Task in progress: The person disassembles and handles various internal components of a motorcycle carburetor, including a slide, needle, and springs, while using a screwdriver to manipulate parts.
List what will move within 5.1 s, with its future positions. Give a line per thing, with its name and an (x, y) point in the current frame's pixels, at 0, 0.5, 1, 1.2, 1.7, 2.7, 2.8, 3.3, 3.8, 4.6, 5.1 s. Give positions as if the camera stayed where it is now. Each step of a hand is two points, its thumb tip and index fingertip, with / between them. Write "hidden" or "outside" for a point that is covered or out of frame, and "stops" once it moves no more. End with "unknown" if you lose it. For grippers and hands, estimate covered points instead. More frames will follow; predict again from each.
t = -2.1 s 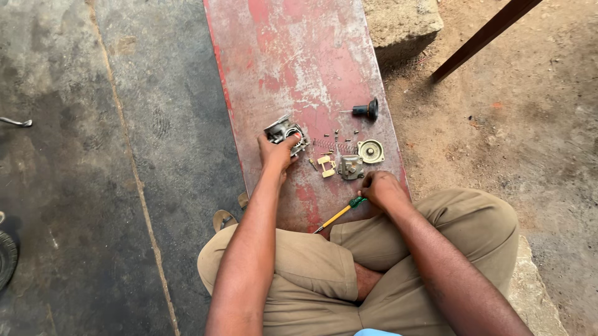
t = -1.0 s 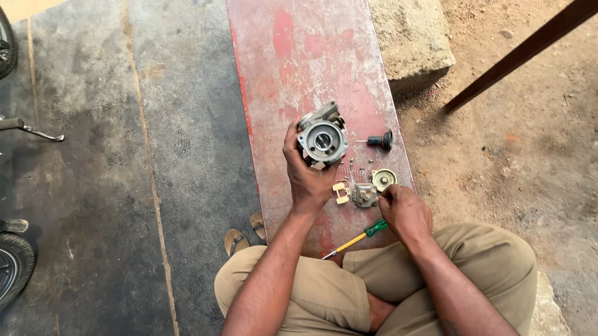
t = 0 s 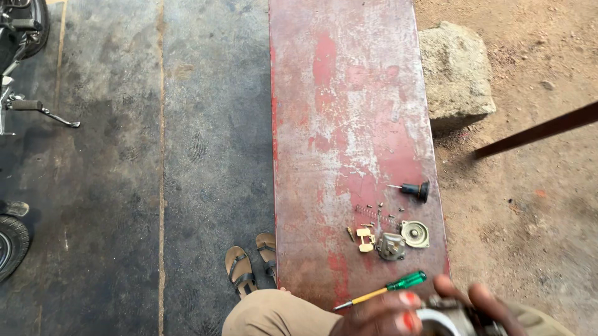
grey metal carburetor body: (450, 321) (383, 229) (350, 207) (354, 201) (406, 226) (397, 237) (395, 234) (399, 238) (399, 234) (393, 241) (421, 222)
left hand: outside/(405, 326) (393, 263)/(365, 207) (347, 199)/(351, 199) (354, 199)/(360, 191) (411, 219)/(397, 205) (411, 258)/(385, 212) (404, 252)/(386, 219) (399, 256)/(398, 225) (384, 221)/(389, 214) (396, 263)/(397, 214) (342, 207)/(333, 172)
right hand: (501, 291)/(453, 275) (402, 249)/(415, 209) (395, 248)/(396, 230) (405, 247)/(420, 222) (394, 252)/(424, 211) (440, 241)/(419, 220) (436, 240)/(424, 220) (438, 235)/(417, 219) (406, 254)/(419, 228) (389, 275)/(403, 213) (422, 245)/(424, 214)

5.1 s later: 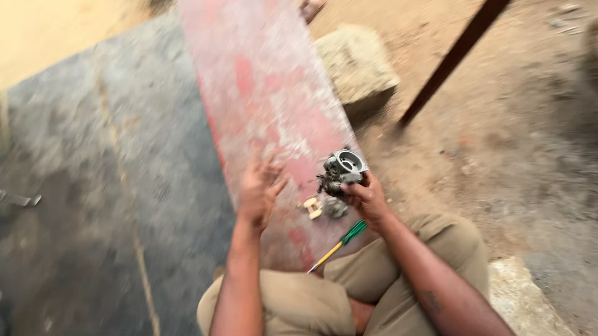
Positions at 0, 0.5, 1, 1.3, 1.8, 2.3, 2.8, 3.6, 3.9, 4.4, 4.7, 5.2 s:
grey metal carburetor body: (342, 172) (367, 174) (331, 205) (322, 201) (314, 216) (294, 248) (297, 240) (294, 245) (300, 214) (266, 213) (286, 214) (286, 216)
left hand: (271, 172)/(264, 153) (257, 169)/(256, 162) (311, 218)/(294, 177) (313, 212)/(301, 171) (294, 199)/(286, 167) (291, 196)/(291, 169) (289, 197)/(291, 172) (298, 201)/(293, 175) (315, 201)/(304, 183) (264, 199)/(261, 189) (280, 209)/(278, 204) (280, 211)/(281, 204)
right hand: (346, 188)/(344, 166) (349, 173)/(343, 167) (324, 212)/(315, 193) (329, 207)/(327, 189) (334, 227)/(332, 195) (321, 251)/(302, 223) (320, 240)/(310, 219) (318, 244)/(305, 226) (325, 211)/(321, 185) (338, 192)/(339, 169) (345, 184)/(345, 170) (347, 183)/(345, 172)

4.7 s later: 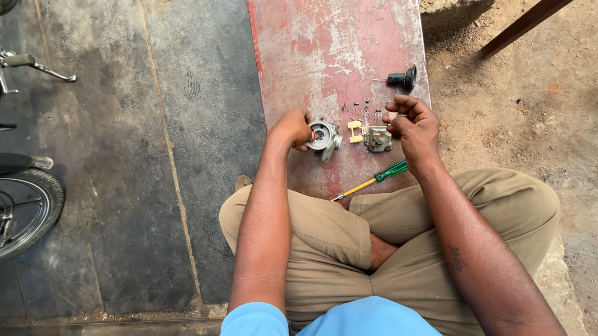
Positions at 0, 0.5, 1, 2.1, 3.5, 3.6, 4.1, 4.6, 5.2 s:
black diaphragm slide with needle: (404, 78) (404, 78) (404, 78) (401, 70) (425, 68) (431, 67) (407, 78) (373, 82) (355, 81)
left hand: (311, 136)/(310, 130) (311, 138)/(313, 130) (318, 138)/(313, 145) (320, 109)/(302, 100) (382, 98)/(388, 99) (367, 87)/(366, 106) (393, 107)/(395, 97) (368, 100)/(370, 102) (347, 95)/(330, 67)
right hand: (393, 116)/(396, 99) (395, 115)/(396, 102) (397, 114)/(397, 102) (405, 87)/(407, 73) (412, 85)/(431, 54) (417, 84)/(440, 51) (399, 97)/(420, 59) (379, 99)/(382, 100) (359, 102)/(348, 105)

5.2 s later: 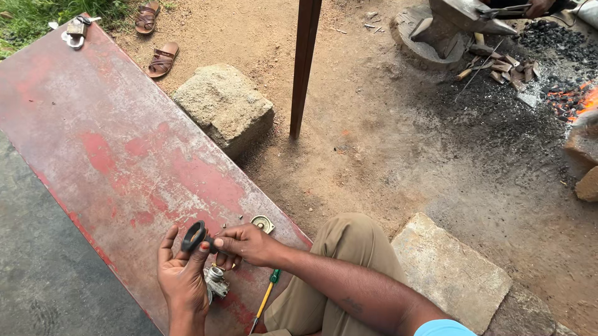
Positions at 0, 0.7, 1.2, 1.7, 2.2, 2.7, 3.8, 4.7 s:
black diaphragm slide with needle: (197, 238) (194, 238) (197, 240) (201, 239) (156, 246) (209, 236) (234, 221) (238, 223)
left hand: (203, 245)/(177, 227) (196, 245)/(178, 231) (206, 249)/(181, 231) (216, 247)/(218, 229) (167, 242)/(165, 239) (224, 246)/(217, 233) (235, 250)/(235, 240) (234, 245)/(225, 232)
right hand: (218, 242)/(212, 248) (214, 263)/(209, 263) (219, 247)/(220, 241) (222, 249)/(207, 244) (215, 252)/(219, 250) (219, 247)/(217, 220) (226, 239)/(230, 201) (228, 241)/(233, 206)

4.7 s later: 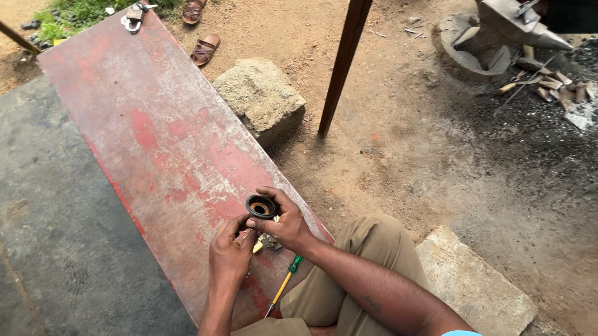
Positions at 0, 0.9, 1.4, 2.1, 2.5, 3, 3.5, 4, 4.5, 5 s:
black diaphragm slide with needle: (261, 208) (237, 211) (243, 213) (240, 212) (238, 210) (240, 206) (240, 209) (239, 210) (236, 212) (244, 210)
left hand: (254, 229)/(247, 215) (241, 227)/(238, 212) (246, 228)/(239, 218) (248, 228)/(248, 228) (248, 231)/(247, 225) (248, 230)/(250, 227) (246, 230)/(249, 227) (245, 230)/(247, 229) (242, 227)/(245, 230) (250, 226)/(249, 223)
right hand: (249, 224)/(257, 191) (240, 235)/(246, 192) (244, 229)/(241, 197) (245, 228)/(244, 189) (245, 224)/(242, 190) (248, 221)/(243, 189) (246, 225)/(246, 186) (245, 226)/(245, 186) (242, 229)/(242, 187) (248, 228)/(248, 188)

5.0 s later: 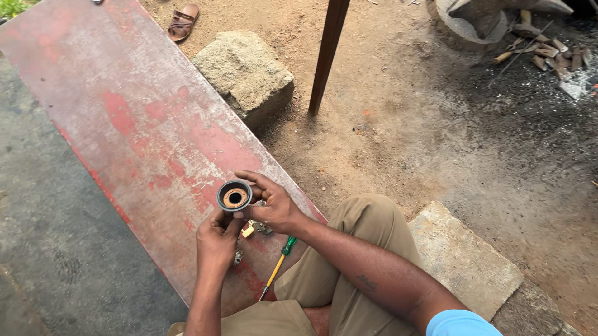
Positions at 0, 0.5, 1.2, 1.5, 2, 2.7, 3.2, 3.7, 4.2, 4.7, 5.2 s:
black diaphragm slide with needle: (235, 197) (239, 191) (244, 191) (248, 191) (236, 190) (228, 193) (217, 196) (207, 195) (198, 195) (243, 211) (261, 216)
left hand: (242, 213)/(241, 210) (243, 214)/(243, 211) (243, 209)/(244, 208) (243, 211)/(245, 207) (245, 212)/(244, 203) (236, 205)/(239, 202) (226, 203)/(226, 198) (211, 201)/(215, 196) (205, 200)/(206, 194) (240, 216)/(227, 203) (262, 221)/(242, 206)
right hand: (239, 215)/(237, 174) (241, 210)/(241, 171) (240, 209)/(245, 166) (241, 212)/(241, 171) (240, 212)/(238, 191) (243, 209)/(237, 195) (245, 209)/(237, 198) (243, 210)/(239, 209) (250, 203)/(249, 203) (255, 192)/(243, 194) (257, 192)/(250, 188)

